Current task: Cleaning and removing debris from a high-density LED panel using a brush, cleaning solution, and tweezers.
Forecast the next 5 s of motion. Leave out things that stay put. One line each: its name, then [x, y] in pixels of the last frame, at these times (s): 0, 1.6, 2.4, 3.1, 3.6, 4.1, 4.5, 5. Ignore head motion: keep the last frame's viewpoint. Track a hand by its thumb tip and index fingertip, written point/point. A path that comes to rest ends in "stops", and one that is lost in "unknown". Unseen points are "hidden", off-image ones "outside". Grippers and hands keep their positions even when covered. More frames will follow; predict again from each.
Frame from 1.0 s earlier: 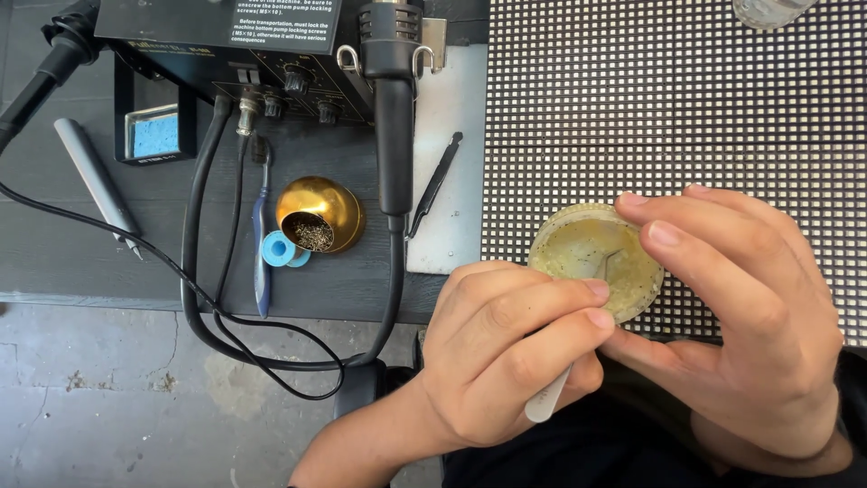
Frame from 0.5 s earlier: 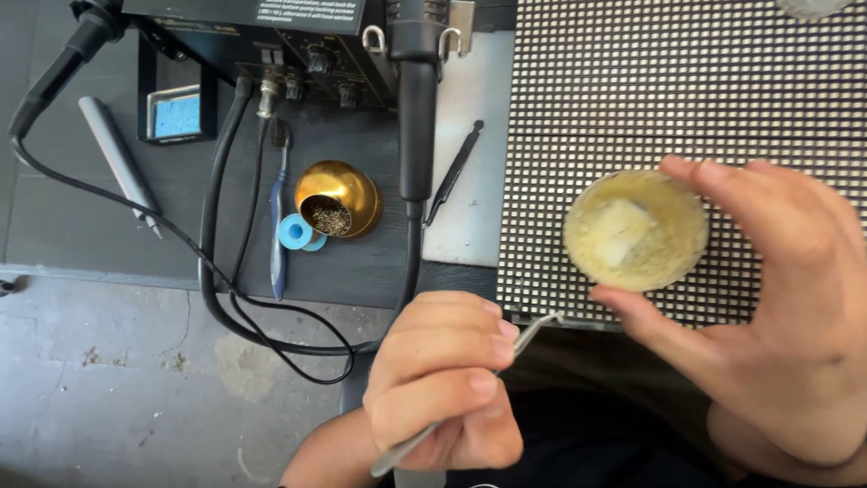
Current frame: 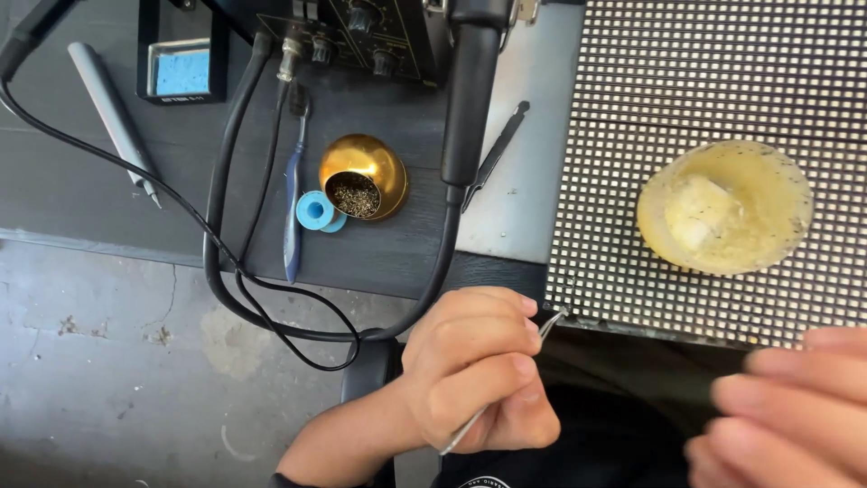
silver curved tweezers: [499, 386] [462, 406] [486, 222] [497, 185] stops
blue solder wire spool: [320, 211] [320, 211] [320, 211] [320, 211] [505, 307] [785, 442] [745, 469] [773, 425]
left hand: [527, 381]/[523, 369] [461, 396]/[456, 387] [481, 220]/[503, 222] [326, 243]/[295, 189] [484, 389]/[494, 396] outside outside outside
right hand: [701, 440]/[746, 426] [542, 379]/[565, 335] outside/[769, 477] [765, 460]/[745, 451] outside/[714, 412] outside/[852, 429] outside/[749, 477] outside/[735, 440]

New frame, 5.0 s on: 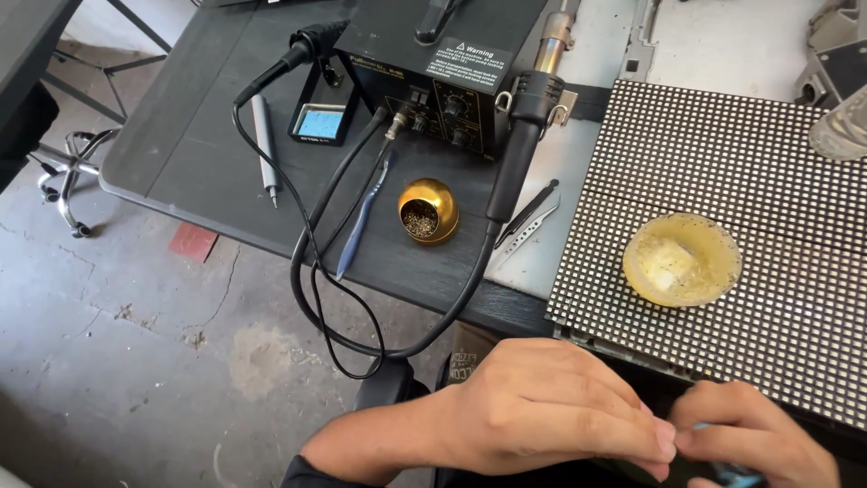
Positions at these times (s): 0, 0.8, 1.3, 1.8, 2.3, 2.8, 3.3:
blue solder wire spool: [725, 458] [742, 481] outside [750, 478] [744, 452] [710, 428] [717, 435]
left hand: [626, 452]/[665, 448] [657, 449]/[663, 417] [675, 451]/[672, 387] [788, 455]/[791, 435] [721, 436]/[696, 418] [681, 421]/[682, 404] [670, 419]/[697, 414]
right hand: [687, 480]/[674, 432] [663, 453]/[670, 435] [715, 458]/[734, 438] [730, 450]/[768, 419] [762, 436]/[761, 394] [770, 445]/[784, 416] [729, 471]/[703, 409]

